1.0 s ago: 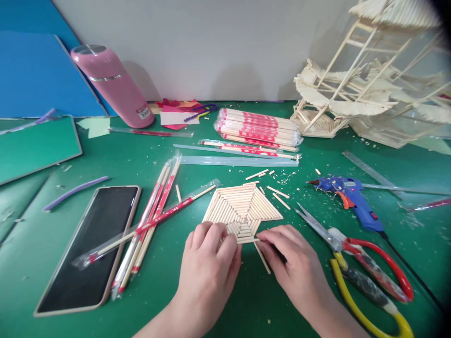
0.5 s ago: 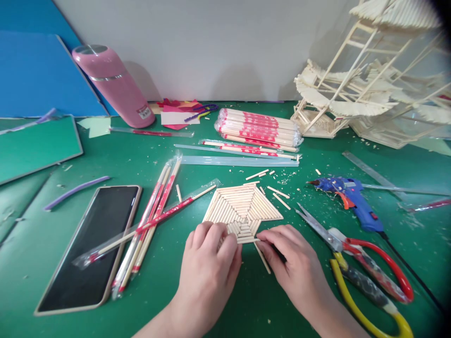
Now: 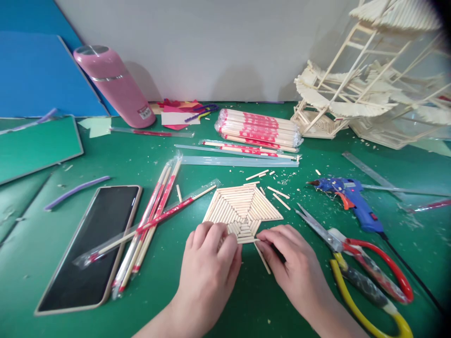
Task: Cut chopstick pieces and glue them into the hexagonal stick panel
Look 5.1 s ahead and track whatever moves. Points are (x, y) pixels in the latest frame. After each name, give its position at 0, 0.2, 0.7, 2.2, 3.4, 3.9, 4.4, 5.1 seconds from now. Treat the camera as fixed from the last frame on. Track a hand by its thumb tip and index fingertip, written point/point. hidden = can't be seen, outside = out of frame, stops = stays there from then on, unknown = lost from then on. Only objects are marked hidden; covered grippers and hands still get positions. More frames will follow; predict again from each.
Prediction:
shears with red and yellow handles: (340, 247) (340, 247) (340, 247) (340, 247) (347, 239) (316, 272) (299, 276) (295, 282)
short wooden chopstick piece: (247, 241) (247, 241) (247, 244) (287, 303) (248, 232) (264, 259) (267, 273) (280, 294)
left hand: (235, 245)/(236, 248) (235, 244)/(236, 247) (238, 245)/(237, 247) (279, 309)/(284, 329) (253, 239)/(256, 257) (270, 261)/(275, 272) (275, 284)/(279, 285) (280, 300)/(300, 312)
right hand: (262, 243)/(257, 242) (262, 244)/(257, 243) (262, 244)/(259, 250) (297, 303)/(295, 311) (394, 277)/(377, 260) (330, 329)/(314, 256) (322, 331)/(309, 261) (306, 326)/(303, 266)

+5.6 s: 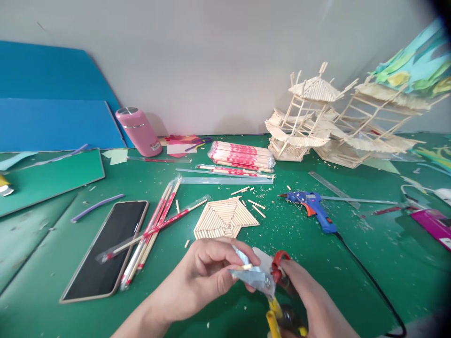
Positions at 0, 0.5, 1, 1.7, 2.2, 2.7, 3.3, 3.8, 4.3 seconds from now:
shears with red and yellow handles: (268, 285) (280, 296) (277, 291) (271, 281) (269, 279) (265, 279) (264, 265) hidden hidden
short wooden chopstick piece: (246, 268) (270, 286) (266, 281) (254, 258) (252, 254) (246, 250) (231, 244) (228, 249) (232, 257)
left hand: (246, 276)/(257, 267) (266, 288)/(292, 293) (262, 287)/(285, 293) (249, 268)/(261, 263) (247, 262)/(260, 258) (243, 258)/(253, 255) (232, 250)/(241, 251) (232, 253)/(238, 263) (231, 261)/(241, 267)
right hand: (277, 329)/(269, 260) (266, 259)/(254, 243) (277, 259)/(280, 279) (287, 266)/(279, 262) (289, 271)/(270, 243) (296, 276)/(277, 270) (277, 304)/(277, 250) unknown

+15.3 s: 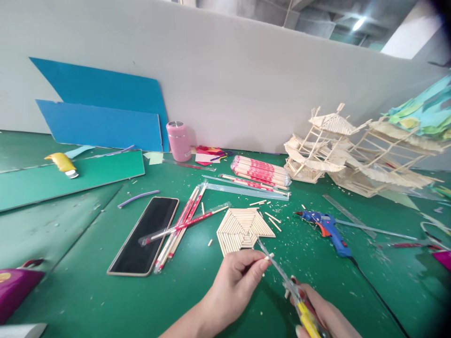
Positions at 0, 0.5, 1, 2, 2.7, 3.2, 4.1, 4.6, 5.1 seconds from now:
shears with red and yellow handles: hidden hidden (331, 289) (309, 306) (320, 282) (324, 270) stops
short wooden chopstick piece: (270, 257) (270, 259) (269, 260) (272, 271) (278, 278) (270, 267) (267, 267) (270, 264) (251, 250)
left hand: (272, 260)/(271, 279) (271, 265)/(272, 286) (273, 262)/(276, 276) (278, 273)/(276, 296) (279, 278)/(283, 293) (265, 272)/(270, 274) (266, 273)/(269, 276) (262, 269)/(267, 270) (242, 256)/(246, 234)

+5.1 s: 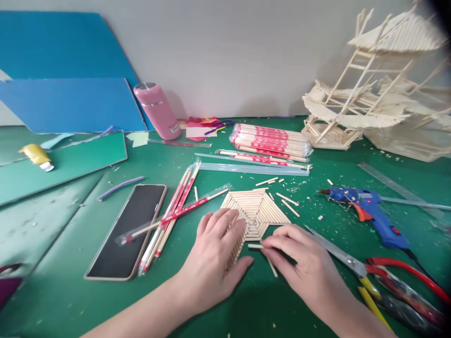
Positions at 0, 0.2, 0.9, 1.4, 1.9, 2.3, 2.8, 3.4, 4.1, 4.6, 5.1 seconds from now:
left hand: (245, 254)/(249, 226) (246, 251)/(250, 228) (242, 243)/(250, 228) (243, 240)/(250, 228) (243, 239)/(250, 227) (243, 239)/(249, 227) (242, 238)/(251, 228) (242, 237)/(251, 227) (241, 238)/(250, 226) (241, 238)/(250, 226) (247, 240)/(253, 228)
right hand: (270, 250)/(261, 249) (268, 249)/(260, 250) (265, 246)/(258, 249) (264, 246)/(261, 246) (265, 245)/(262, 247) (265, 244)/(262, 246) (265, 243)/(264, 249) (269, 243)/(262, 243) (277, 243)/(268, 236) (273, 247)/(264, 242) (268, 247)/(265, 253)

